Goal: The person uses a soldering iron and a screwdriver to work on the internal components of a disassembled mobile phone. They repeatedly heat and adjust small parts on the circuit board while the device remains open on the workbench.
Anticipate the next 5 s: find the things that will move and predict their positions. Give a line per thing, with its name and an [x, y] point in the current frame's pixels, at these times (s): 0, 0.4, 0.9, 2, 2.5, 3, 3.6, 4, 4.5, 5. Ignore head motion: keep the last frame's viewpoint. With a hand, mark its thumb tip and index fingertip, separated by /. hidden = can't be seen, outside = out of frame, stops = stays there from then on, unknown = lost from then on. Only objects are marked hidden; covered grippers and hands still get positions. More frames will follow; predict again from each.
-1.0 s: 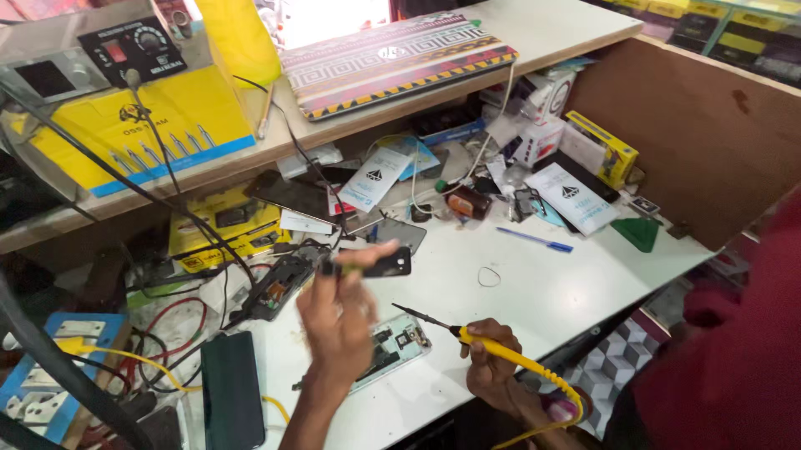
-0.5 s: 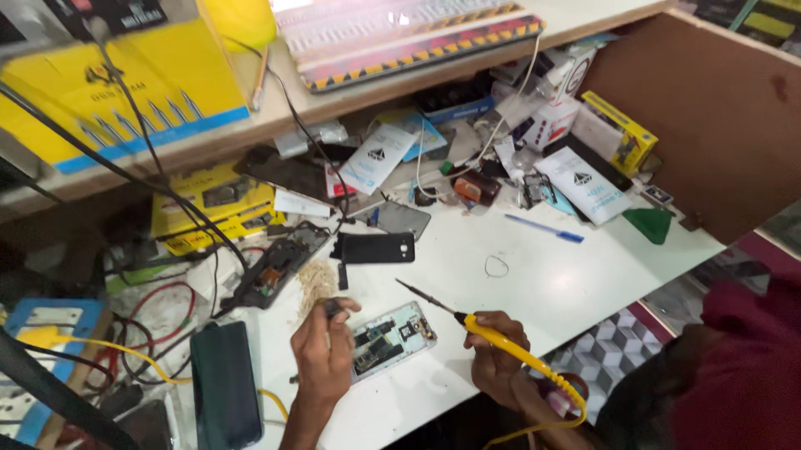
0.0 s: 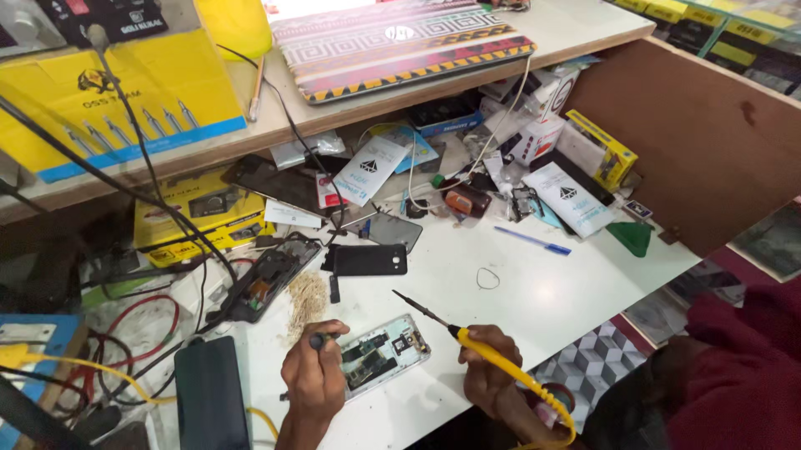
yellow soldering iron: [477, 345] [474, 345] [471, 345] [476, 359] [467, 358] [473, 362] [482, 349] [496, 340] [476, 353] [457, 369]
small black and yellow screwdriver: [322, 340] [307, 343] [298, 353] [316, 368] [309, 373] [304, 383] [311, 361] [318, 352] [321, 340] [334, 334]
left hand: [327, 338]/[334, 330] [317, 340]/[324, 331] [306, 352]/[312, 345] [322, 359]/[332, 355] [315, 366]/[325, 359] [309, 371]/[318, 361] [319, 357]/[329, 351] [325, 357]/[329, 333] [329, 346]/[337, 337] [336, 335]/[343, 323]
right hand: [467, 348]/[474, 335] [465, 341]/[469, 332] [463, 345]/[468, 335] [462, 349]/[466, 343] [458, 358]/[461, 350] [460, 363]/[470, 356] [476, 347]/[479, 336] [502, 332]/[498, 333] [476, 348]/[473, 345] [446, 358]/[450, 359]

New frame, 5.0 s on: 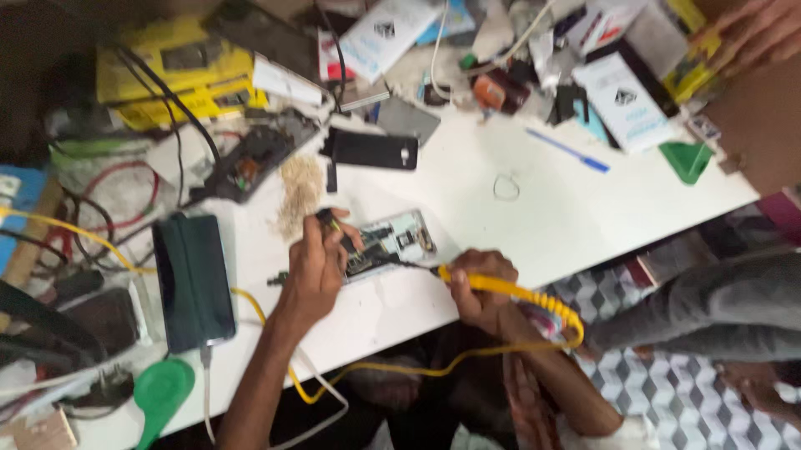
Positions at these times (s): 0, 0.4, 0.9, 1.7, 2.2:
small black and yellow screwdriver: [333, 224] [333, 232] stops
left hand: [335, 225]/[344, 213] [336, 247]/[341, 236] stops

